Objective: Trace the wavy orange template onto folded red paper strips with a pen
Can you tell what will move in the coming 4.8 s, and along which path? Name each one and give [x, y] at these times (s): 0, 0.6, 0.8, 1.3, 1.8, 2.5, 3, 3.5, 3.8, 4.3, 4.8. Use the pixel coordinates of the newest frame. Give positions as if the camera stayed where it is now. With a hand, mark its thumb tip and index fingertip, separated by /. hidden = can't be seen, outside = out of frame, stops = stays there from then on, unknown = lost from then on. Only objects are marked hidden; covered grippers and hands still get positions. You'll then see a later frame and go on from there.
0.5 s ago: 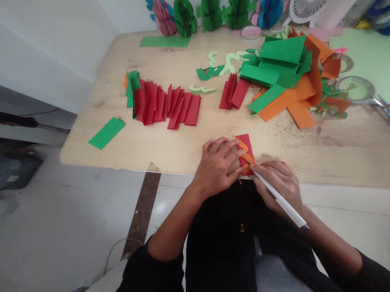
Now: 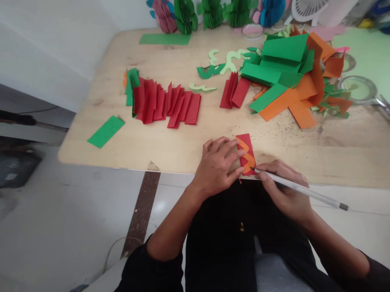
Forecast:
white pen: [302, 190] [289, 191] [287, 192] [286, 192] [290, 191] [299, 187] [299, 186] [297, 185] [295, 184] [297, 182] [294, 179]
right hand: [260, 173]/[255, 171] [252, 177]/[251, 180] [251, 176]/[251, 179] [251, 178]/[250, 180] [254, 176]/[253, 179] [260, 171]/[261, 174] [262, 169]/[263, 171] [262, 167]/[263, 169] [263, 165]/[262, 167] stops

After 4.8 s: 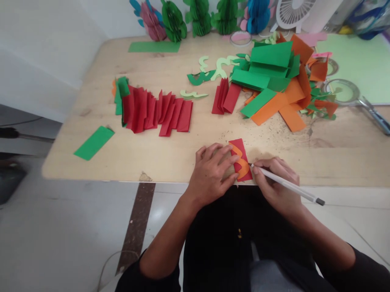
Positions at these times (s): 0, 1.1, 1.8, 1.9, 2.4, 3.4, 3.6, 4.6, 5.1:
white pen: [287, 183] [284, 197] [279, 200] [278, 201] [279, 201] [273, 177] [272, 176] [277, 182] [279, 185]
right hand: [255, 169]/[255, 170] [255, 175]/[249, 168] [253, 177]/[248, 169] [253, 177]/[248, 169] [252, 177]/[248, 169] [243, 166]/[241, 167] [241, 166]/[240, 167] [246, 170]/[245, 170] [248, 170]/[248, 172]

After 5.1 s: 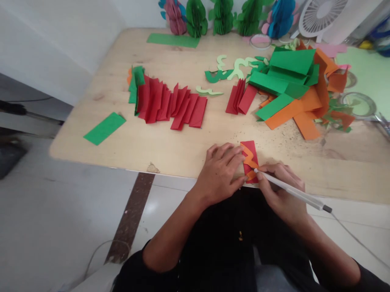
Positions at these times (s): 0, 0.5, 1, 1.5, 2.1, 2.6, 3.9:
white pen: [292, 191] [294, 192] [298, 193] [289, 198] [292, 181] [290, 180] [298, 181]

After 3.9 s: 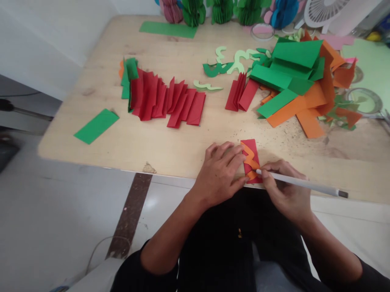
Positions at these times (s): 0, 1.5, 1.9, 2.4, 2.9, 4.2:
white pen: [302, 183] [271, 198] [272, 198] [272, 198] [287, 165] [280, 165]
left hand: [248, 178]/[245, 162] [248, 181]/[248, 162] [247, 182]/[246, 161] [234, 183]/[245, 163] stops
right hand: [262, 171]/[263, 174] [256, 174]/[250, 163] [255, 174]/[248, 162] [254, 175]/[248, 160] [255, 156]/[249, 150] [250, 154]/[246, 151]

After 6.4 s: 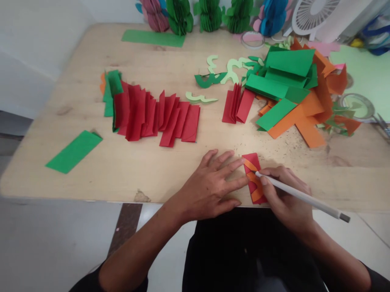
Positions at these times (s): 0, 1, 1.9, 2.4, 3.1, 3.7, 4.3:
white pen: [302, 196] [300, 190] [305, 191] [297, 189] [299, 208] [292, 209] [289, 203]
wavy orange template: [253, 178] [253, 177] [252, 177] [252, 178] [259, 182] [260, 184] [262, 185]
left hand: [241, 203]/[248, 182] [241, 203]/[250, 180] [240, 202]/[248, 182] [239, 203]/[250, 181] [241, 185]/[243, 177] [253, 180]/[251, 179] [254, 181]/[252, 178]
right hand: [263, 177]/[260, 177] [259, 177]/[256, 178] [263, 175]/[261, 177] [259, 174]/[257, 174] [276, 186]/[272, 174] [277, 190]/[272, 180] [276, 188]/[272, 176]

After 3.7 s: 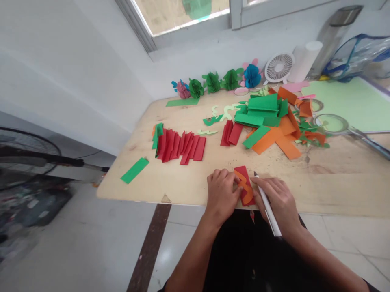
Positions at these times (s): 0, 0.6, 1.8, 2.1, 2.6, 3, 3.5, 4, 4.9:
white pen: [268, 204] [268, 202] [268, 201] [268, 203] [278, 205] [298, 209] [296, 214] [293, 213] [296, 217]
wavy orange template: [244, 187] [245, 187] [248, 192] [249, 189] [256, 183] [269, 179] stops
folded red paper strip: [245, 186] [246, 186] [247, 187] [246, 187] [248, 192] [246, 187] [246, 187] [199, 151] [199, 148]
left hand: [242, 186]/[239, 185] [242, 187]/[240, 184] [238, 180]/[241, 176] [239, 180]/[237, 178] [242, 174]/[243, 174] [240, 173]/[240, 170] [233, 171]/[232, 173] [205, 141]/[209, 135] [237, 135]/[232, 135]
right hand: [256, 190]/[250, 182] [256, 189]/[251, 179] [258, 189]/[254, 179] [258, 189]/[253, 180] [262, 187]/[260, 181] [276, 187]/[278, 179] [276, 190]/[275, 182] stops

